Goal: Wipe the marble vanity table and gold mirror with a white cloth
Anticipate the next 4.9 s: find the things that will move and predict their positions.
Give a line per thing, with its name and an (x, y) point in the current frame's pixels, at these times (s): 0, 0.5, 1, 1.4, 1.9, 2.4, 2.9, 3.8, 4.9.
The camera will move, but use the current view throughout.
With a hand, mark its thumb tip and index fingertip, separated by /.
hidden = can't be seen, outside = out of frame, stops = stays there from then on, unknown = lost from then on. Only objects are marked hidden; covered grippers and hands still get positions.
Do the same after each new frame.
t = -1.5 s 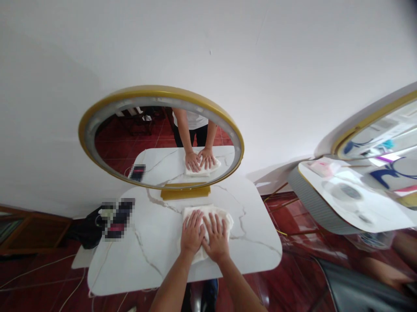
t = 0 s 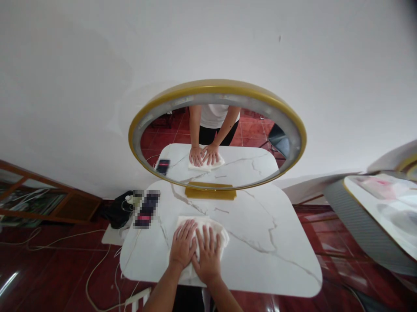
white cloth: (200, 245) (197, 230) (195, 221) (195, 219) (207, 248) (218, 260) (225, 242) (226, 220) (246, 261)
left hand: (192, 239)/(197, 224) (190, 225)/(195, 212) (190, 217)/(194, 204) (190, 216)/(194, 204) (199, 241)/(203, 226) (211, 253)/(214, 237) (216, 236)/(220, 222) (218, 217)/(220, 204) (238, 254)/(241, 238)
right hand: (194, 252)/(198, 231) (190, 237)/(195, 218) (190, 227)/(194, 210) (190, 226)/(194, 209) (201, 253)/(204, 233) (215, 257)/(215, 238) (220, 240)/(222, 223) (221, 219)/(224, 205) (243, 259)/(244, 240)

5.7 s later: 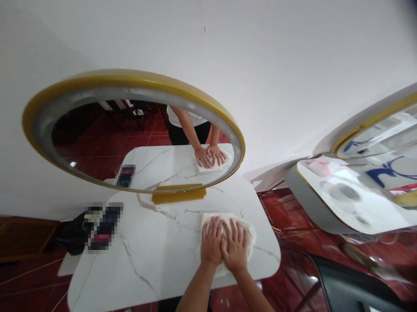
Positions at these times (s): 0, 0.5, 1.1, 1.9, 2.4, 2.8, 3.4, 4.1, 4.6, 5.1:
white cloth: (225, 241) (228, 218) (230, 197) (241, 197) (252, 225) (243, 259) (172, 270) (144, 238) (141, 218) (144, 215)
left hand: (222, 235)/(223, 221) (224, 214)/(224, 202) (227, 193)/(226, 184) (238, 194)/(241, 184) (250, 221)/(252, 209) (240, 253)/(242, 237) (162, 264)/(169, 246) (137, 235)/(144, 220) (136, 213)/(142, 199) (140, 207)/(146, 195)
right hand: (224, 239)/(225, 222) (225, 218)/(226, 204) (228, 194)/(229, 183) (239, 197)/(242, 186) (249, 225)/(253, 212) (238, 256)/(243, 239) (166, 269)/(170, 247) (137, 243)/(143, 224) (136, 229)/(142, 213) (135, 225)/(145, 210)

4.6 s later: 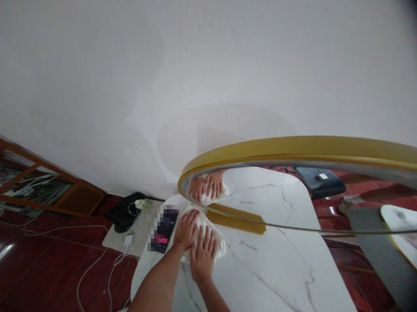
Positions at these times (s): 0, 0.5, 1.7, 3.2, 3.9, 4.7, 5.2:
white cloth: (199, 234) (201, 231) (189, 298) (244, 269) (243, 259) (227, 277) (203, 261)
left hand: (194, 226)/(200, 213) (198, 221)/(204, 210) (181, 285)/(184, 265) (233, 256)/(236, 240) (234, 248)/(236, 234) (211, 281)/(221, 266) (196, 244)/(199, 230)
right hand: (194, 245)/(201, 229) (191, 239)/(202, 225) (186, 305)/(189, 276) (241, 271)/(243, 250) (239, 262)/(240, 243) unknown

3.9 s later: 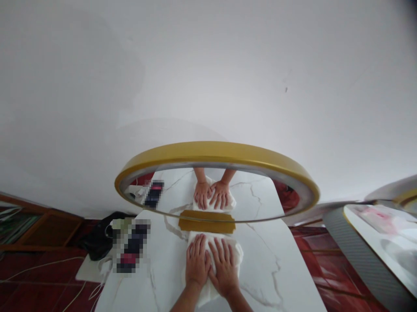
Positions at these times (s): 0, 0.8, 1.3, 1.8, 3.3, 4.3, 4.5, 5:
white cloth: (212, 262) (197, 284) (172, 273) (167, 245) (208, 283) outside outside (290, 284)
left hand: (204, 252)/(206, 237) (182, 292)/(191, 274) (165, 256)/(168, 240) (167, 229)/(169, 217) (201, 275)/(205, 256) (253, 308)/(254, 285) outside/(275, 293) (280, 276)/(279, 257)

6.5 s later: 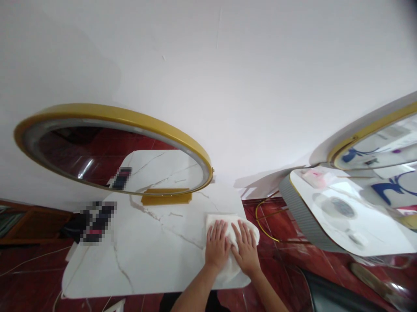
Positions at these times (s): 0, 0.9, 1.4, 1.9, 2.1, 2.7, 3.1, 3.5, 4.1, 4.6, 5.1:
white cloth: (230, 244) (217, 235) (213, 207) (212, 201) (213, 201) (210, 218) (201, 249) (196, 255) (190, 237) (186, 225) (184, 235)
left hand: (229, 238)/(229, 223) (211, 232)/(214, 218) (208, 203)/(210, 193) (208, 196)/(209, 187) (208, 196)/(209, 187) (205, 214)/(207, 203) (194, 245)/(197, 230) (187, 253)/(192, 238) (182, 235)/(187, 221) (178, 222)/(182, 209) (176, 232)/(180, 219)
right hand: (233, 243)/(235, 225) (217, 238)/(221, 220) (213, 208)/(216, 194) (213, 200)/(215, 186) (213, 200)/(215, 186) (211, 218)/(213, 202) (201, 250)/(204, 231) (196, 259)/(198, 238) (189, 241)/(192, 221) (184, 227)/(188, 209) (183, 237)/(186, 218)

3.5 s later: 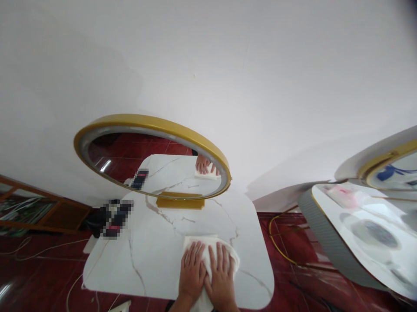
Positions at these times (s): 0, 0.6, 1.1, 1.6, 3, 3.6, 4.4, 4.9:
white cloth: (208, 266) (203, 246) (198, 232) (196, 243) (180, 241) (180, 231) (167, 262) (166, 258)
left hand: (199, 263)/(205, 247) (195, 243)/(199, 228) (191, 228)/(195, 215) (189, 239)/(193, 225) (174, 236)/(179, 224) (174, 226)/(178, 215) (158, 261)/(165, 247) (158, 259)/(164, 245)
right hand: (208, 271)/(211, 248) (201, 249)/(206, 229) (197, 234)/(201, 216) (195, 245)/(199, 225) (179, 246)/(182, 225) (179, 235)/(182, 216) (165, 270)/(168, 248) (164, 267)/(168, 245)

